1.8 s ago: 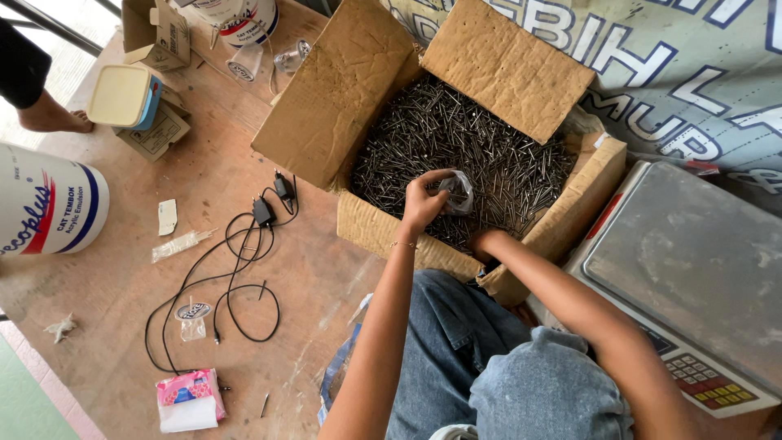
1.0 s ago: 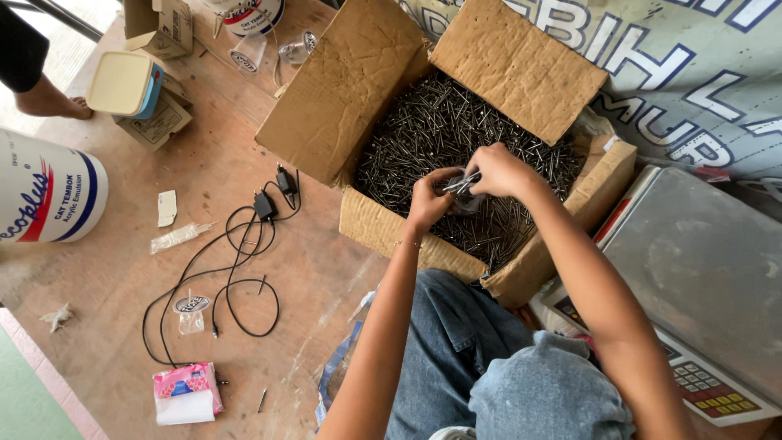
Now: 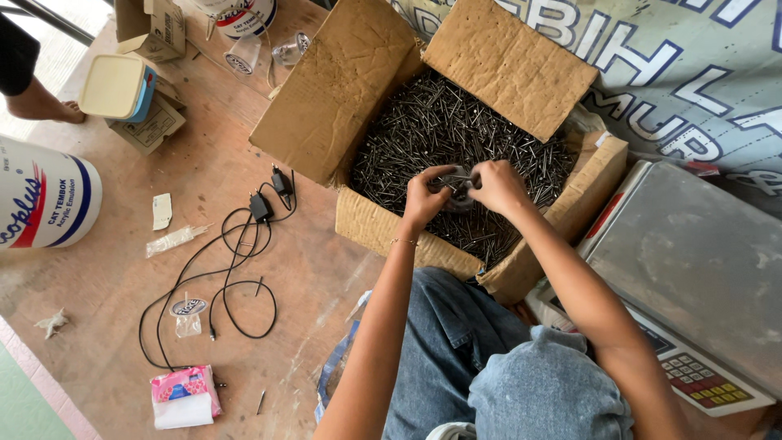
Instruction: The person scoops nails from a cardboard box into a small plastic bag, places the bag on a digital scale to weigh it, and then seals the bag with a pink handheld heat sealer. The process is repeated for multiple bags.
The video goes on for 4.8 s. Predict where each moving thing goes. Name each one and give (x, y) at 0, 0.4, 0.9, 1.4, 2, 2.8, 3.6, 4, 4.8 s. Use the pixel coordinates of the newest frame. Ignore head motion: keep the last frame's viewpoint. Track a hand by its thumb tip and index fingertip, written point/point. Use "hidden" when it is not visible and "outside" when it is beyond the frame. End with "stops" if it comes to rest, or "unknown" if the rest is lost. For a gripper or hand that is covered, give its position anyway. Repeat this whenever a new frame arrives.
small clear plastic bag of nails: (457, 191) (462, 190) (463, 185) (508, 191) (781, 251) (724, 272) (716, 266) (712, 246) (701, 253)
left hand: (453, 183)/(464, 158) (466, 186)/(472, 154) (463, 187)/(467, 165) (506, 194)/(510, 170) outside (688, 300)/(677, 279) (536, 259)/(545, 210) (542, 273)/(537, 205) (596, 261)/(577, 183)
right hand: (464, 196)/(468, 192) (474, 176)/(473, 173) (460, 177)/(465, 165) (520, 177)/(522, 169) outside (729, 336)/(734, 312) (657, 293)/(711, 279) (654, 287)/(676, 257) (690, 346)/(742, 325)

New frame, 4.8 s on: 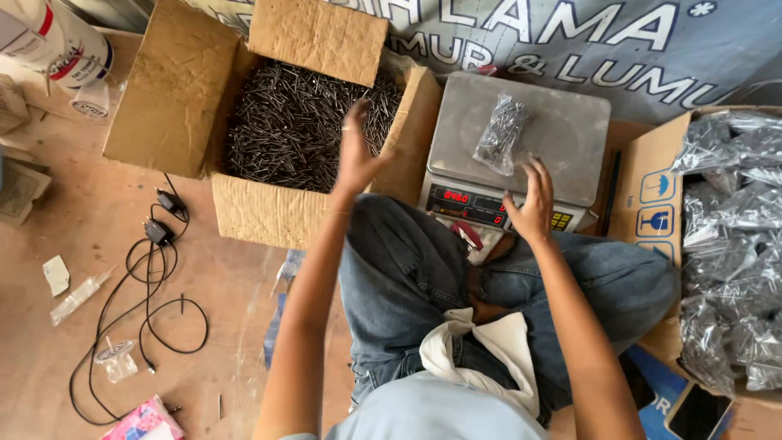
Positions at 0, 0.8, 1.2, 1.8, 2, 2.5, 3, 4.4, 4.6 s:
small clear plastic bag of nails: (501, 132) (501, 132) (501, 132) (501, 132) (501, 132) (501, 132) (501, 132) (525, 122) (524, 114)
small bunch of dark nails: hidden hidden hidden (329, 150) (341, 146) (357, 130) (512, 128) (573, 116) hidden
left hand: (408, 151)/(364, 96) (288, 149)/(253, 124) (270, 151)/(237, 129) (289, 141)/(268, 124) (295, 143)/(275, 128) (332, 145)/(326, 136) (474, 189)/(490, 164) (534, 113)/(545, 93) (537, 103)/(547, 72)
right hand: (505, 194)/(521, 162) (383, 154)/(377, 140) (315, 159)/(309, 127) (334, 155)/(331, 144) (343, 152)/(339, 144) (358, 142)/(354, 131) (500, 137)/(508, 123) (553, 118)/(557, 105) (547, 97)/(551, 81)

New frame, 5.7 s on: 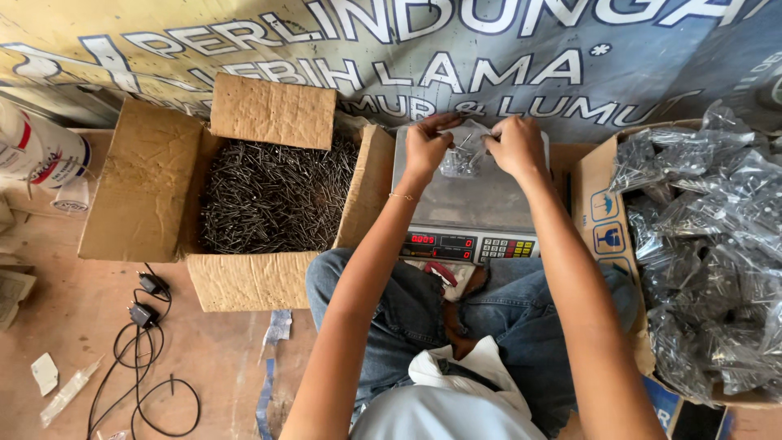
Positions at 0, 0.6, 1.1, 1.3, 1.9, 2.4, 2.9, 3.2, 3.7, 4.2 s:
small clear plastic bag of nails: (464, 152) (447, 191) (450, 178) stops
left hand: (457, 136)/(468, 107) (451, 173)/(460, 154) (457, 206)/(442, 165) (461, 213)/(444, 165) (457, 210)/(441, 164) (446, 215)/(438, 172) (438, 218)/(433, 180) (434, 217)/(430, 182) (435, 218)/(431, 183) (436, 212)/(430, 180)
right hand: (478, 144)/(485, 138) (442, 199)/(446, 181) (437, 216)/(446, 198) (443, 211)/(450, 193) (441, 207)/(445, 196) (436, 234)/(440, 223) (433, 203)/(435, 204) (435, 203)/(440, 205) (429, 209)/(435, 204) (437, 200)/(443, 195)

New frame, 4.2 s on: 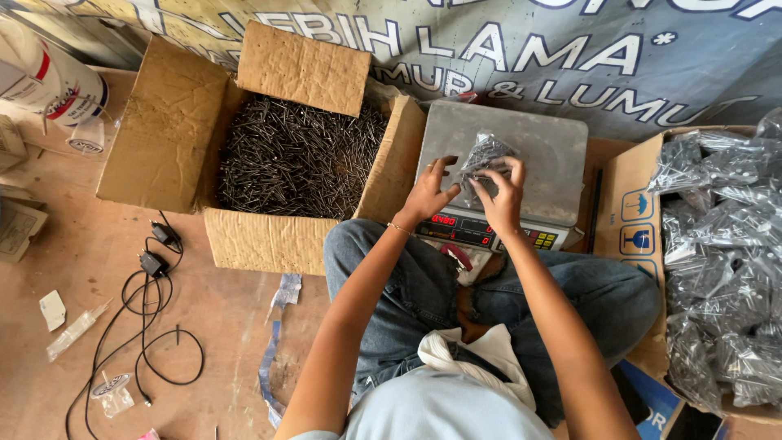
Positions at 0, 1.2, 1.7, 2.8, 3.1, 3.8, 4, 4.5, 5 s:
small clear plastic bag of nails: (484, 161) (465, 161) (479, 160) (511, 158) (511, 179) (511, 168) (507, 167) stops
left hand: (466, 192)/(463, 157) (306, 181)/(289, 164) (459, 195)/(472, 194) (499, 128)/(505, 130) (501, 158)/(501, 159) (500, 157)/(494, 147) (493, 140)/(488, 137) (501, 156)/(503, 144) (501, 149)/(504, 144)
right hand: (469, 180)/(476, 175) (367, 172)/(375, 149) (472, 205)/(475, 206) (524, 163)/(535, 166) (527, 200)/(534, 185) (527, 160)/(529, 161) (522, 161)/(526, 161) (515, 174)/(524, 159) (518, 162)/(524, 151)

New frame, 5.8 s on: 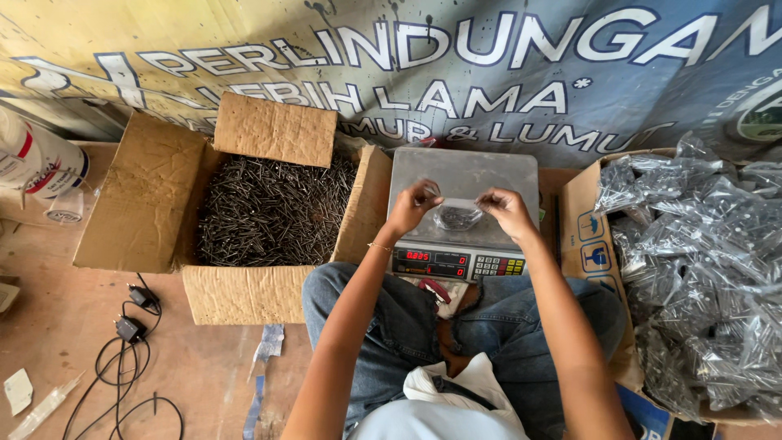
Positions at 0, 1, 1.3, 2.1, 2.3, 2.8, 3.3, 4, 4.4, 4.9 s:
pink stapler-like handheld sealer: (435, 290) (435, 290) (435, 290) (427, 288) (432, 288) (485, 213) (470, 197) (461, 192) stops
right hand: (470, 204)/(473, 201) (470, 199)/(473, 203) (471, 199)/(472, 205) (422, 308)/(434, 281) (417, 306)/(441, 280) (479, 199)/(486, 197) (461, 193)/(486, 181) (457, 175)/(469, 180) (456, 173)/(468, 181) (465, 172)/(469, 181)

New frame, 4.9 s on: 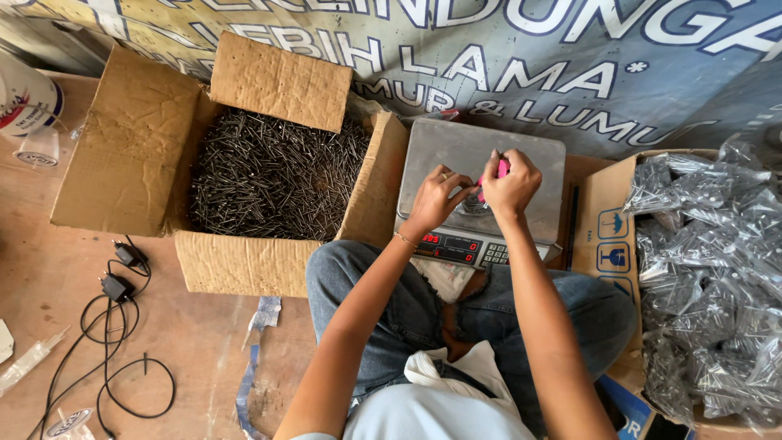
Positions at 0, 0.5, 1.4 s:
pink stapler-like handheld sealer: (492, 177) (493, 179) (538, 184)
right hand: (498, 156)/(501, 167) (504, 148)/(504, 161) (506, 184)/(512, 173)

